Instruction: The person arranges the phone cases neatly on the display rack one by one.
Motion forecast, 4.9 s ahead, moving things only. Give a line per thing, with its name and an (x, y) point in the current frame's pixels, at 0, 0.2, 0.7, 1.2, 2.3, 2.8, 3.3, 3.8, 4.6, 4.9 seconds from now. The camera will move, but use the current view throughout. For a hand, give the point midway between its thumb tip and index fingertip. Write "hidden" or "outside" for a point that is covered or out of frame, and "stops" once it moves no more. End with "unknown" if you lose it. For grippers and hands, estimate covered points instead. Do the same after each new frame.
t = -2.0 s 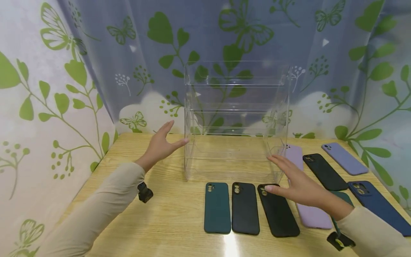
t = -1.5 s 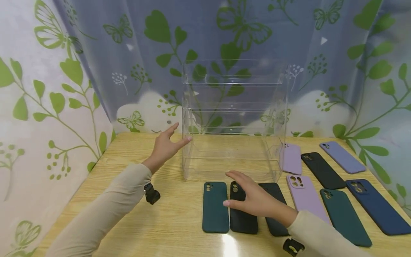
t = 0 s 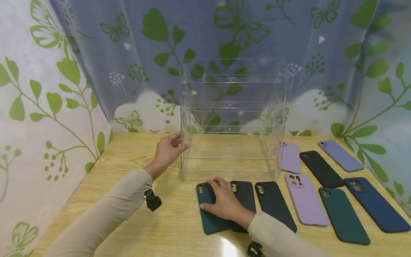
dark teal phone case: (212, 208) (211, 209) (211, 209) (212, 205) (223, 113) (223, 74) (226, 56) (222, 47) (223, 52) (223, 52)
right hand: (203, 189) (201, 190) (200, 191) (202, 184) (222, 99) (223, 62) (229, 43) (226, 36) (226, 42) (227, 42)

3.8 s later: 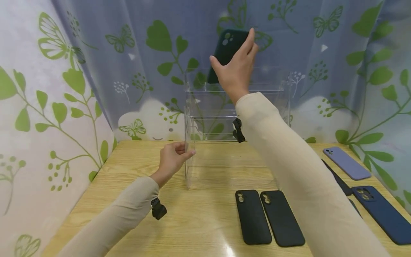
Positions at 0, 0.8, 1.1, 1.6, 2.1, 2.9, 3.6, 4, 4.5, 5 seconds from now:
dark teal phone case: (226, 56) (227, 61) (228, 61) (227, 65) (226, 67) (223, 64) (215, 65) stops
right hand: (230, 45) (230, 51) (230, 51) (229, 55) (223, 68) (218, 73) (212, 78) (215, 81) (229, 118) (248, 168)

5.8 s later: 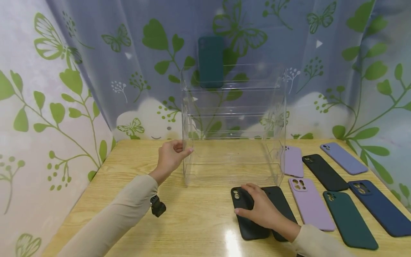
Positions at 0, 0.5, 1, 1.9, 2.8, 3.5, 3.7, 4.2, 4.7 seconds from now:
black phone case: (249, 213) (245, 216) (245, 217) (243, 208) (250, 157) (252, 110) (253, 97) (257, 67) (259, 53)
right hand: (236, 193) (232, 194) (231, 196) (232, 187) (243, 138) (249, 96) (251, 85) (256, 55) (262, 43)

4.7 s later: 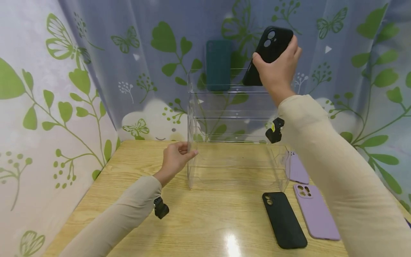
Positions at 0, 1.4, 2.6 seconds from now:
black phone case: (268, 56) (265, 60) (259, 62)
right hand: (271, 47) (267, 52) (254, 65)

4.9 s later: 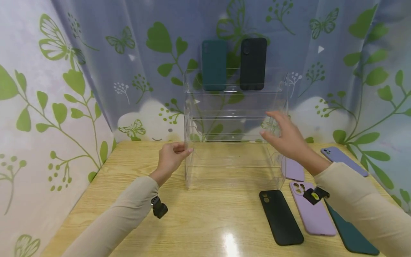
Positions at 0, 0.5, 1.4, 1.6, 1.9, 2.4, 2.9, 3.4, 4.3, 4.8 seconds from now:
black phone case: (281, 217) (281, 217) (281, 217) (279, 219) (279, 219) (278, 220) (269, 201) (255, 176) (232, 127) (226, 97)
right hand: (260, 121) (269, 162) (265, 195) (262, 197) (262, 198) (260, 198) (255, 180) (247, 157) (228, 112) (225, 85)

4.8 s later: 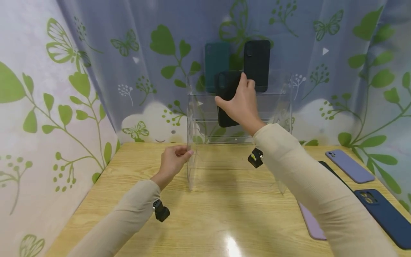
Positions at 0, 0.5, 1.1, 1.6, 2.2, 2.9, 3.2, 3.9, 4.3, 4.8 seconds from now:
black phone case: (229, 99) (225, 85) (222, 92) (218, 92) stops
right hand: (228, 87) (225, 74) (222, 83) (220, 94) (219, 97) (221, 99) (226, 104) (262, 134) (295, 160) (307, 183)

